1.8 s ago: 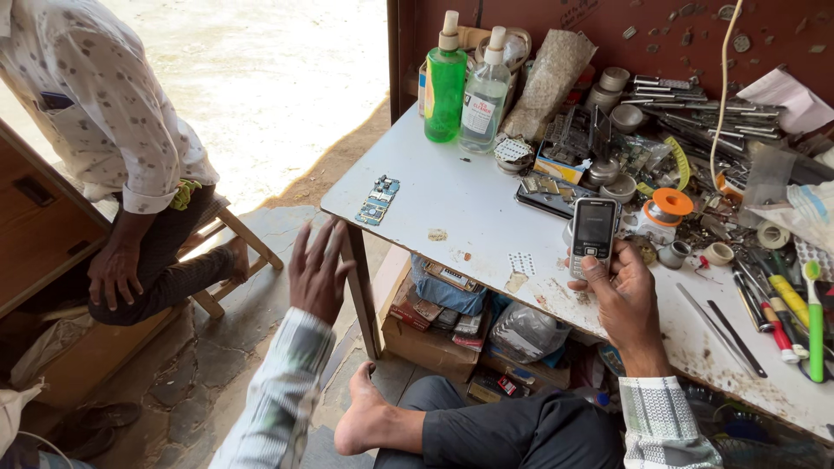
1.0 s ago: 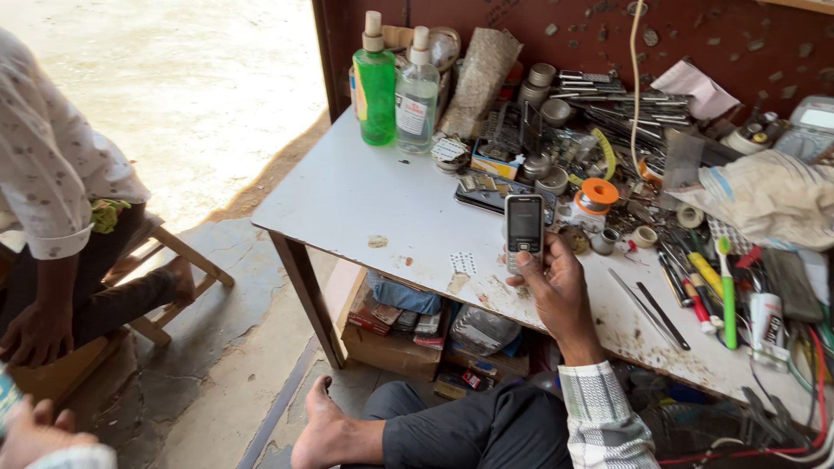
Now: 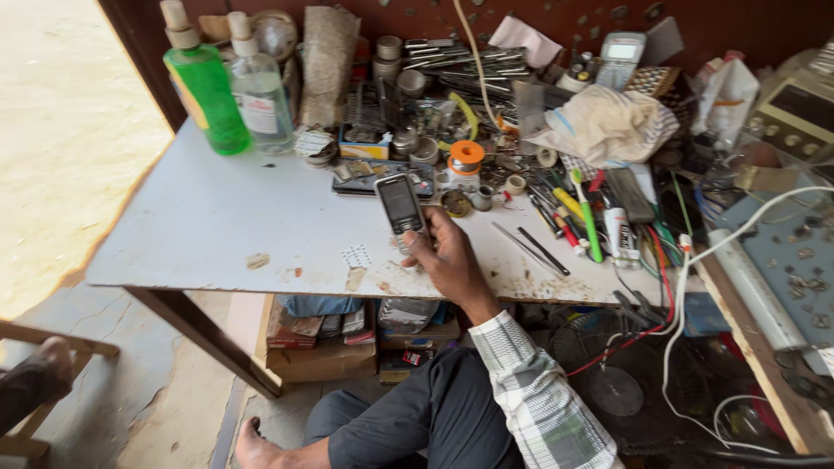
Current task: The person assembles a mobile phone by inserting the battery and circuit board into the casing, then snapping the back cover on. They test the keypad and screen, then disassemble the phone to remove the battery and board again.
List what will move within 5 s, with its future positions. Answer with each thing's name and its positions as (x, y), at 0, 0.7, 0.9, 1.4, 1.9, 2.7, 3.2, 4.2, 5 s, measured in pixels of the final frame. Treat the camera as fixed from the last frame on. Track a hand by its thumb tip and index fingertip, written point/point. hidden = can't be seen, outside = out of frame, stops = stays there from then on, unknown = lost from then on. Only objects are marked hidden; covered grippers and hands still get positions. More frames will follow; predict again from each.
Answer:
silver and black keypad phone: (403, 212) (435, 187) (427, 183) (413, 181) (414, 190) (452, 184) stops
circuit board with metal shields: (360, 171) (360, 171) (360, 171) (360, 171) (360, 171) (360, 171) (360, 171) (373, 154) (381, 154)
left hand: (266, 417)/(256, 414) (394, 189)/(393, 176) (420, 192)/(415, 171) (405, 192)/(405, 177) (408, 201)/(403, 183) (322, 177)/(318, 163) (382, 194)/(353, 159) (371, 145)/(379, 141) (380, 155)/(380, 126)
right hand: (406, 235)/(404, 215) (433, 206)/(432, 189) (429, 202)/(430, 182) (414, 200)/(416, 178) (414, 211)/(418, 186) (447, 200)/(450, 184) (451, 198)/(454, 184) (450, 195)/(453, 177) (451, 194)/(455, 175)

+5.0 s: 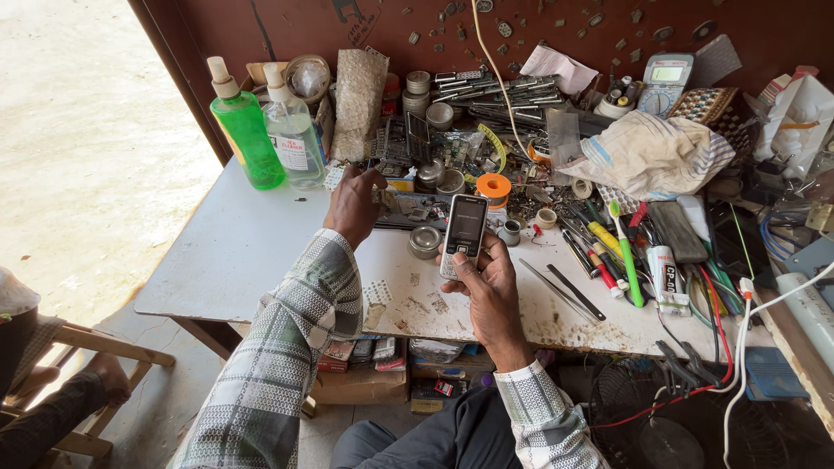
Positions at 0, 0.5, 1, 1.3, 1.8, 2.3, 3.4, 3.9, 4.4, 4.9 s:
silver and black keypad phone: (463, 236) (463, 236) (467, 238) (469, 242) (489, 257) (500, 254) (434, 250) (417, 249) (413, 252) (411, 252)
circuit board with metal shields: (394, 201) (401, 201) (345, 149) hidden hidden hidden hidden hidden hidden hidden
left hand: (387, 206)/(387, 176) (397, 190)/(404, 188) (326, 149)/(333, 147) (121, 364)/(120, 355) outside outside (410, 256)/(416, 232) (400, 269)/(394, 226) (397, 272)/(395, 235) (395, 272)/(393, 235)
right hand: (457, 255)/(464, 230) (456, 255)/(463, 231) (460, 257)/(466, 236) (463, 262)/(469, 242) (478, 275)/(491, 257) (490, 269)/(502, 253) (428, 271)/(437, 235) (414, 269)/(420, 241) (410, 273)/(415, 245) (410, 273)/(414, 245)

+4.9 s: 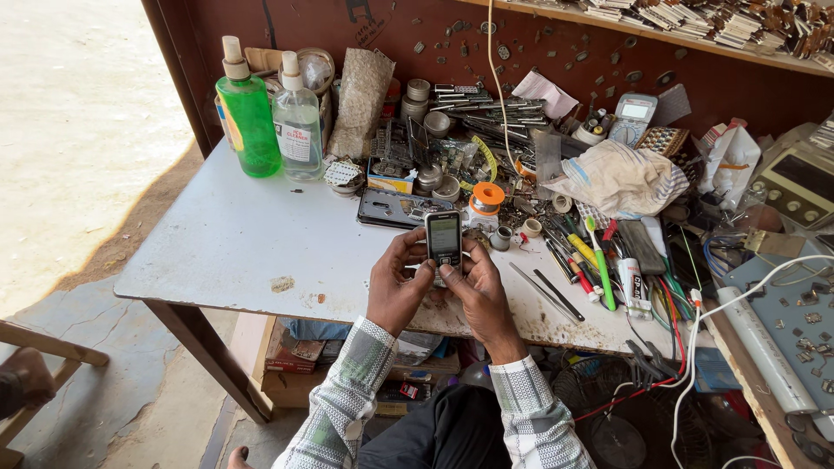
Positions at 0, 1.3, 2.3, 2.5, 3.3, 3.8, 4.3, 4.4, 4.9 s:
right hand: (445, 266)/(445, 241) (461, 267)/(455, 240) (461, 270)/(454, 243) (463, 269)/(455, 243) (464, 266)/(455, 245) (464, 266)/(455, 245) (463, 267)/(455, 242) (462, 267)/(455, 242) (447, 276)/(452, 236)

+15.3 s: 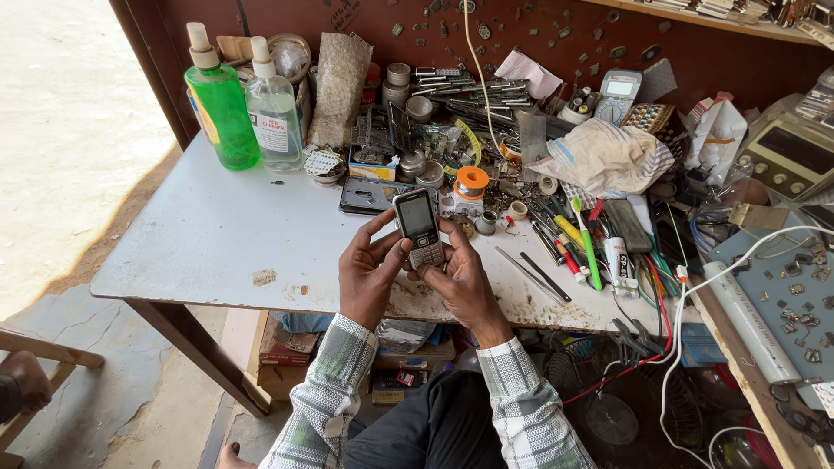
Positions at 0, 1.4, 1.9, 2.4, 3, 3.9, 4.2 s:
right hand: (420, 266)/(424, 218) (426, 268)/(424, 219) (427, 267)/(423, 219) (429, 266)/(422, 219) (438, 252)/(426, 238) stops

